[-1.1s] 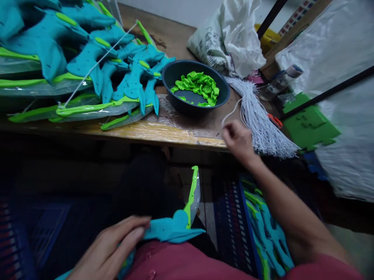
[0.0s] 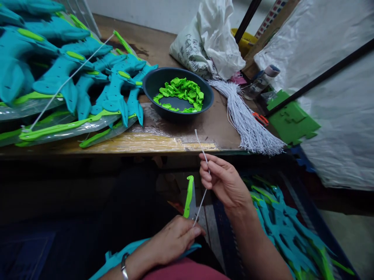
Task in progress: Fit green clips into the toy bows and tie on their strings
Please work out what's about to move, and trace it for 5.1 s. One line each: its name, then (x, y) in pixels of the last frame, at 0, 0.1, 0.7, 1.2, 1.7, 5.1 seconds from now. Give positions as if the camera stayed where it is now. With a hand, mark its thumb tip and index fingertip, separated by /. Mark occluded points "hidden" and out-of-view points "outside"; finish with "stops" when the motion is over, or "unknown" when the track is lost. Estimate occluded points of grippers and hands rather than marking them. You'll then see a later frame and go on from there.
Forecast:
teal and green toy bow: (131, 253) (131, 253) (166, 245) (172, 243) (174, 242) outside
white bow string: (206, 185) (212, 187) (201, 181) (194, 178) (194, 177) hidden
left hand: (202, 226)/(206, 239) (202, 226)/(206, 239) (194, 193)/(189, 185) (198, 194)/(194, 188) (201, 194)/(195, 191) (178, 273)/(184, 248)
right hand: (207, 163)/(201, 156) (217, 163)/(212, 156) (207, 179)/(205, 185) (199, 177)/(196, 180) (196, 176)/(194, 181) unknown

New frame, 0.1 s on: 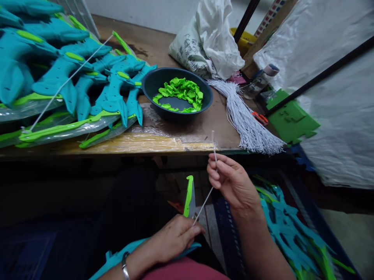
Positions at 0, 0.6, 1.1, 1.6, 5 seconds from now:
teal and green toy bow: (131, 253) (167, 245) (172, 243) (175, 242) outside
white bow string: (212, 187) (200, 181) (194, 177) (194, 177) hidden
left hand: (202, 226)/(206, 238) (194, 193)/(189, 185) (198, 194)/(194, 188) (201, 194)/(195, 191) (178, 273)/(185, 248)
right hand: (216, 163)/(211, 156) (207, 179)/(205, 184) (199, 177)/(196, 180) (196, 175)/(194, 180) unknown

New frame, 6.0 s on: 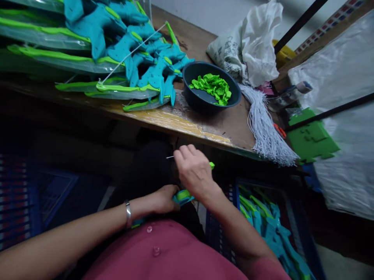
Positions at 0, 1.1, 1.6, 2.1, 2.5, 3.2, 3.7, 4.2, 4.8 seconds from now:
teal and green toy bow: hidden (179, 202) (153, 207) (119, 213) (84, 219) outside outside outside (60, 238)
white bow string: (171, 157) (177, 179) (136, 170) (89, 161) (53, 178) (32, 219) (34, 219) (85, 186) (91, 175)
right hand: (179, 158)/(176, 163) (184, 177)/(183, 182) unknown

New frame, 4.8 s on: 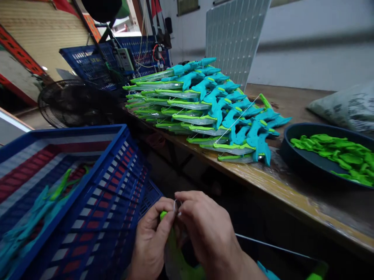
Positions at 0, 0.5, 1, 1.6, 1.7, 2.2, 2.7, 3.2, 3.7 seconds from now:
teal and green toy bow: (202, 272) (224, 274) (227, 278) (253, 279) (254, 279) outside outside hidden (234, 158)
white bow string: (260, 242) (267, 244) (264, 242) (260, 239) (260, 240) (259, 238) (275, 258) outside (150, 132)
left hand: (172, 212)/(174, 215) (176, 212)/(180, 215) (182, 207)/(181, 214) (182, 205)/(182, 215) (182, 205)/(181, 216) (182, 203)/(182, 213) (183, 207)/(181, 224) (106, 238)/(127, 234) (80, 145)/(112, 150)
right hand: (185, 210)/(179, 216) (178, 210)/(186, 214) (189, 212)/(184, 223) (191, 212)/(184, 215) (193, 211)/(187, 216) (184, 212)/(183, 213) (212, 237)/(213, 255) outside/(172, 258) (184, 183)/(169, 163)

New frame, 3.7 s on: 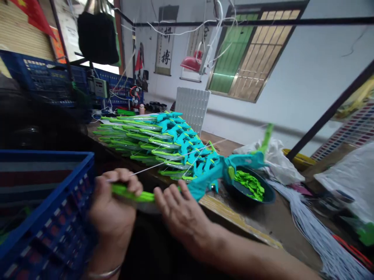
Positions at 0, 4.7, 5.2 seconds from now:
right hand: (168, 209)/(157, 192) (106, 114)/(108, 116) (82, 91)/(86, 94)

